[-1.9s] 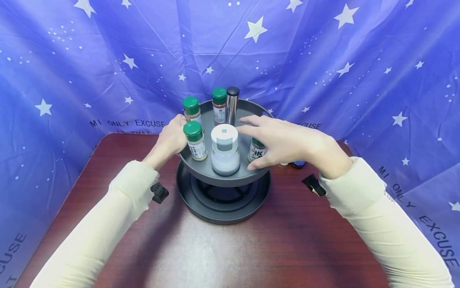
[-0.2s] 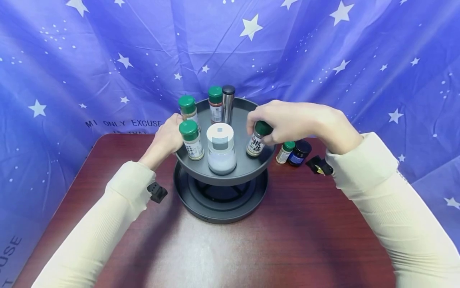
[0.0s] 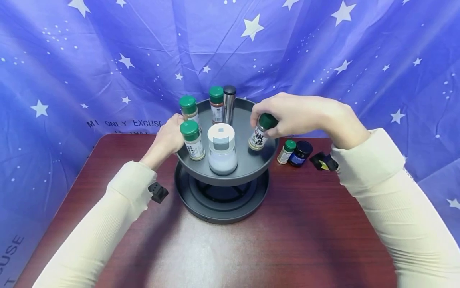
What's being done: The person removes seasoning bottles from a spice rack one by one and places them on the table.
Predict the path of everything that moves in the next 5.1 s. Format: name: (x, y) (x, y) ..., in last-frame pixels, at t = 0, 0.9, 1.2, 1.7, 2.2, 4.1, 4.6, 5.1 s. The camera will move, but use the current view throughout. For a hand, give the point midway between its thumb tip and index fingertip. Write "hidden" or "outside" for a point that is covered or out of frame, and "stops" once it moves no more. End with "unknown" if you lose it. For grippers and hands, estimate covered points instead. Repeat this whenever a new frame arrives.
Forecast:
green-capped seasoning bottle with black lettering: (262, 132) (288, 106) (301, 101) (310, 104) (316, 108) hidden (324, 141) (320, 148)
right hand: (267, 131) (287, 100) (302, 97) (316, 100) (325, 103) unknown

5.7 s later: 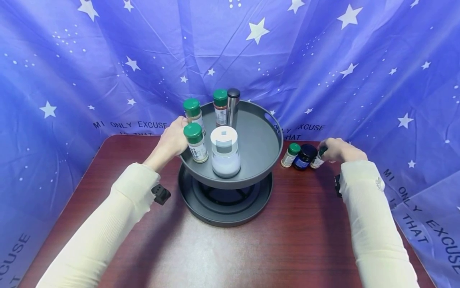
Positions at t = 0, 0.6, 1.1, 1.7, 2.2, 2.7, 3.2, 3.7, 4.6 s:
right hand: (326, 154) (327, 156) (326, 155) (326, 154) (328, 147) (326, 135) (325, 128) (327, 112) (298, 97)

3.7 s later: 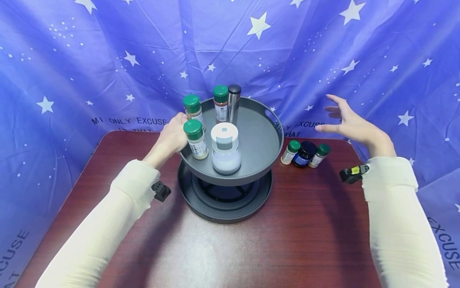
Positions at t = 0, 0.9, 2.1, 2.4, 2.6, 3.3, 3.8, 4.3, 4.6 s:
right hand: (328, 109) (300, 94) (275, 107) (267, 110) (260, 114) (232, 140) (217, 152) (220, 157) (223, 157)

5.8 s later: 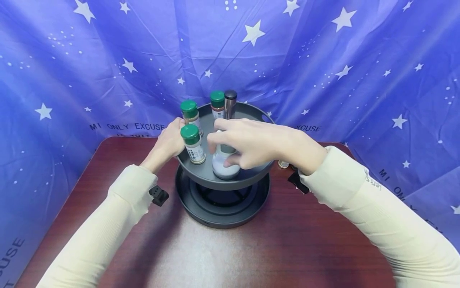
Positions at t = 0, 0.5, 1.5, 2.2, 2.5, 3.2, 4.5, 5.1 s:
glass salt jar with gray lid: (226, 153) (238, 146) (260, 134) (277, 122) (282, 119) (300, 116) (314, 128) (322, 137)
right hand: (226, 160) (237, 149) (260, 135) (277, 119) (283, 118) (301, 114) (315, 123) (328, 131)

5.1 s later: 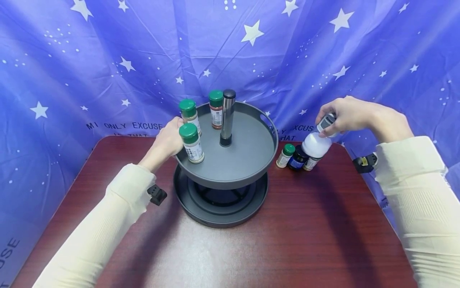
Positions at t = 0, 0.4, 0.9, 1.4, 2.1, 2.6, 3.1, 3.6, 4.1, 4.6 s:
glass salt jar with gray lid: (320, 137) (324, 142) (334, 149) (340, 155) (339, 164) (335, 166) (331, 168) (329, 168) stops
right hand: (326, 130) (331, 136) (339, 141) (346, 148) (347, 159) (342, 161) (337, 163) (334, 163) (331, 161) (333, 154)

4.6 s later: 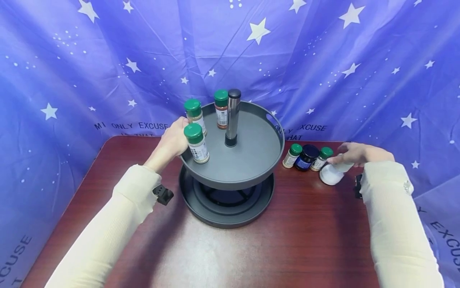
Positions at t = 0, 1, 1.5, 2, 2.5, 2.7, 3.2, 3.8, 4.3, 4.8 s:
right hand: (342, 155) (342, 124) (331, 115) (321, 113) (303, 108) (292, 113) (264, 134) (241, 160) (213, 181) (201, 180)

